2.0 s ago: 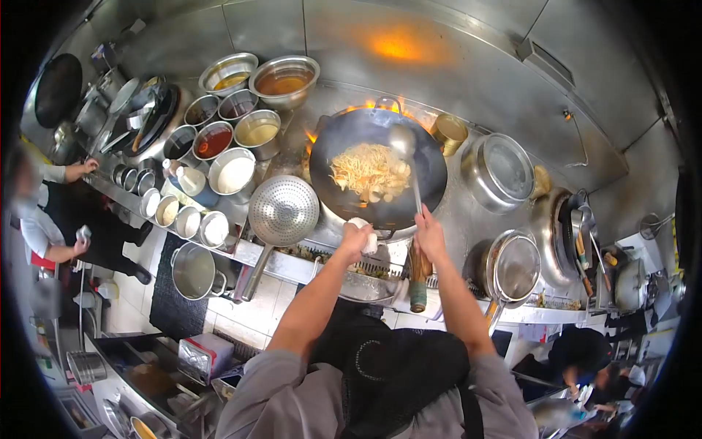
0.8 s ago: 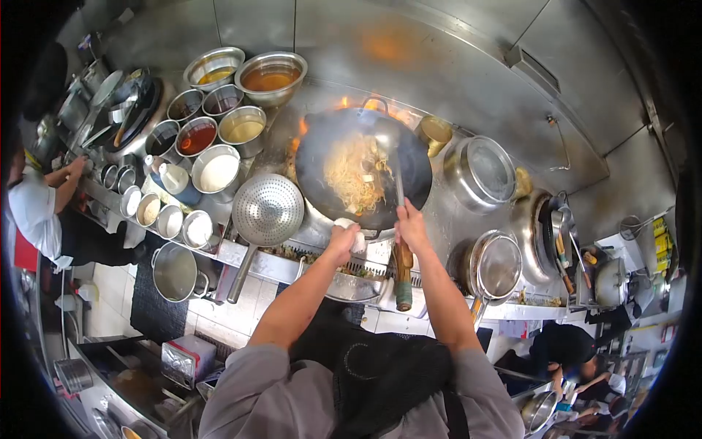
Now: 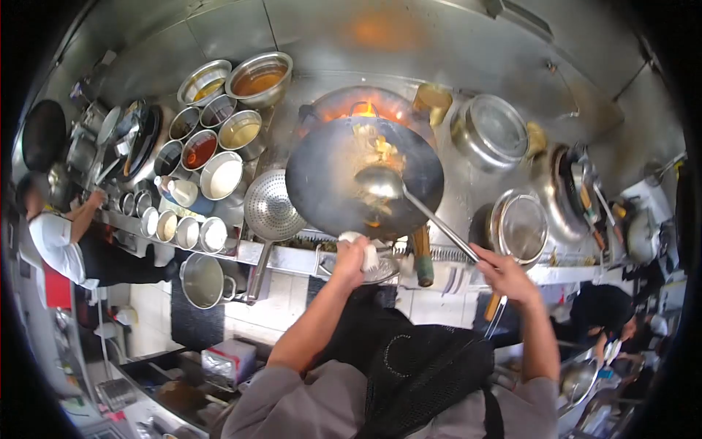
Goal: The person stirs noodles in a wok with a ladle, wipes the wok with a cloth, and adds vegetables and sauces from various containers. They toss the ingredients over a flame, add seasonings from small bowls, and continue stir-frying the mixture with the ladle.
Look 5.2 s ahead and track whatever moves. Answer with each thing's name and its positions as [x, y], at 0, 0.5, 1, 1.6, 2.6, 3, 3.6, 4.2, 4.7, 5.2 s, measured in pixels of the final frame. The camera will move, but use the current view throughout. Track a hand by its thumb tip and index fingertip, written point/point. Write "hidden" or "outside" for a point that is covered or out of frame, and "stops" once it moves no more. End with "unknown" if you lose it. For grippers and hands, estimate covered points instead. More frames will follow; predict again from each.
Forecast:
large black wok: [364, 178] [370, 202] [369, 199] [369, 185] [363, 172] [363, 179] [371, 187] [365, 196] [370, 192] [369, 191]
long steel ladle with wooden grip: [431, 217] [412, 229] [409, 228] [397, 213] [396, 204] [401, 220] [402, 220] [412, 224] [429, 241] [414, 222]
white cloth: [362, 248] [358, 288] [359, 288] [360, 270] [356, 238] [349, 261] [354, 265] [360, 279] [365, 253] [360, 245]
left hand: [368, 230]/[370, 222] [366, 269]/[365, 264] [368, 269]/[369, 262] [367, 258]/[366, 249] [361, 233]/[360, 227] [353, 256]/[354, 253] [363, 253]/[363, 244] [362, 255]/[358, 246] [369, 239]/[373, 239] [367, 244]/[365, 237]
right hand: [479, 260]/[475, 244] [448, 263]/[443, 244] [451, 262]/[445, 242] [435, 265]/[434, 243] [438, 251]/[432, 226] [451, 259]/[444, 236] [452, 255]/[444, 232] [453, 248]/[446, 227] [485, 269]/[477, 253] [465, 251]/[458, 236]

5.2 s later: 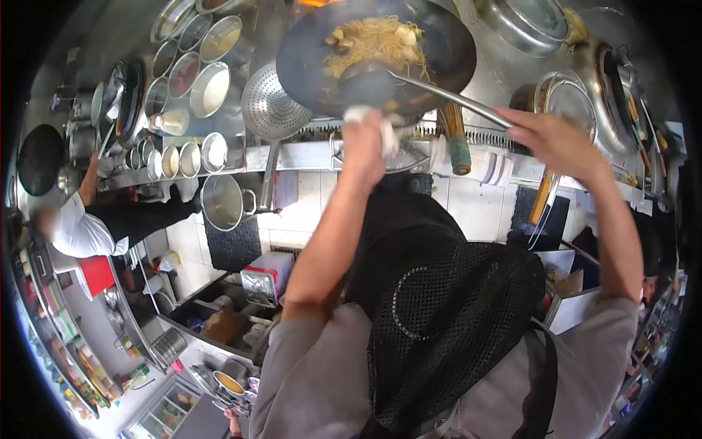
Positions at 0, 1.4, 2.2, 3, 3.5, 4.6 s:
large black wok: [375, 59] [365, 16] [362, 17] [375, 66] [373, 51] [372, 18]
long steel ladle with wooden grip: [439, 91] [381, 33] [431, 29] [425, 89] [416, 71] [447, 77]
white cloth: [374, 126] [371, 92] [369, 91] [383, 170] [381, 148] [381, 94]
left hand: [381, 123]/[379, 116] [375, 78]/[371, 77] [375, 78]/[377, 76] [387, 151]/[384, 145] [385, 133]/[384, 128] [386, 78]/[385, 77]
right hand: [511, 132]/[499, 111] [429, 62]/[423, 43] [482, 84]/[479, 63] [480, 142]/[474, 117] [476, 126]/[469, 102] [483, 140]/[485, 113]

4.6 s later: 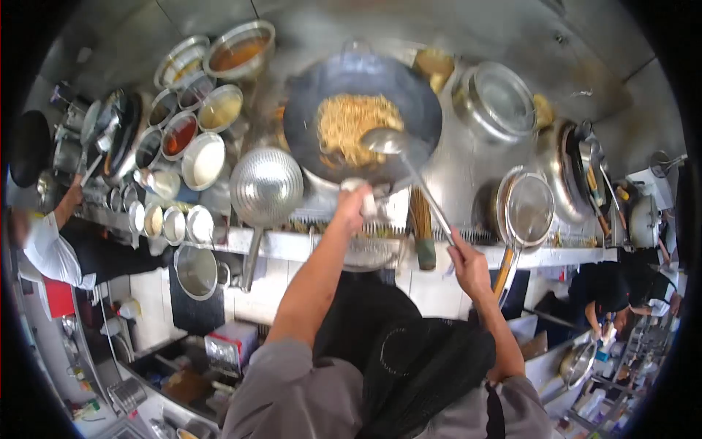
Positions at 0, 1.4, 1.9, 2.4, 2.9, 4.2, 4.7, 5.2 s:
large black wok: [362, 121] [373, 167] [370, 149] [366, 182] [374, 162] [352, 118] [354, 123] [371, 151]
long steel ladle with wooden grip: [422, 188] [423, 188] [417, 183] [423, 220] [422, 190] [432, 149] [436, 152] [415, 184]
white cloth: [361, 195] [359, 244] [365, 238] [364, 274] [364, 215] [356, 196] [353, 199] [370, 225]
left hand: [367, 182]/[366, 179] [364, 230]/[368, 226] [368, 219]/[370, 217] [371, 250]/[368, 237] [371, 225]/[375, 225] [360, 188]/[359, 183] [361, 188]/[360, 184] [374, 215]/[376, 215]
right hand: [448, 244]/[452, 221] [465, 230]/[458, 205] [458, 220]/[455, 200] [484, 245]/[473, 226] [475, 225]/[468, 206] [493, 198]/[482, 175] [461, 207]/[461, 185] [468, 229]/[460, 210]

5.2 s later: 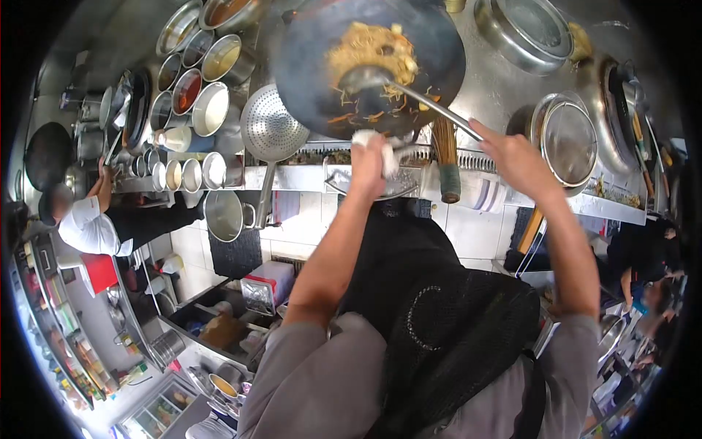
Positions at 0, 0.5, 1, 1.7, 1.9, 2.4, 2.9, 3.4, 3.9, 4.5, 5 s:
large black wok: [371, 68] [372, 74] [364, 48] [355, 46] [369, 50] [361, 68] [359, 87] [353, 114] [353, 98] [360, 20] [432, 109]
long steel ladle with wooden grip: [421, 100] [419, 81] [465, 90] outside [376, 17] [442, 142] [408, 112] [408, 130] [417, 98] [395, 64] [452, 198]
white cloth: [377, 149] [380, 172] [381, 122] [388, 123] [391, 131] [363, 142] [375, 170] [356, 212] [355, 191] [355, 160] [366, 199]
left hand: [381, 138]/[385, 138] [383, 159]/[383, 152] [382, 111]/[384, 109] [386, 105]/[384, 108] [391, 116]/[384, 114] [365, 127]/[373, 129] [375, 159]/[375, 149] [369, 187]/[372, 176] [358, 173]/[361, 164] [360, 145]/[337, 122] [380, 191]/[384, 175]
right hand: [489, 153]/[479, 131] [481, 127]/[468, 105] [504, 168]/[505, 141] [309, 10]/outside [421, 67]/[415, 42] [504, 193]/[493, 163] [476, 167]/[470, 140] [481, 180]/[469, 148] [456, 197]/[464, 165] [404, 127]/[401, 115] [470, 244]/[470, 247]

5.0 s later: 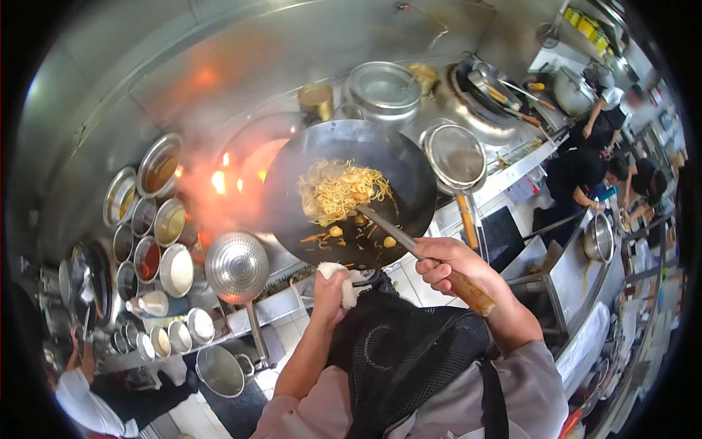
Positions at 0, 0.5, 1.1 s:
large black wok: [349, 194] [385, 171] [413, 216]
long steel ladle with wooden grip: [389, 228] [427, 231] [375, 306]
white cloth: [339, 281] [343, 263] [309, 238]
left hand: [345, 269]/[342, 258] [354, 254]/[348, 239] [324, 234]/[331, 230]
right hand: [418, 244]/[420, 247] [451, 265]/[439, 250] [349, 335]/[369, 317]

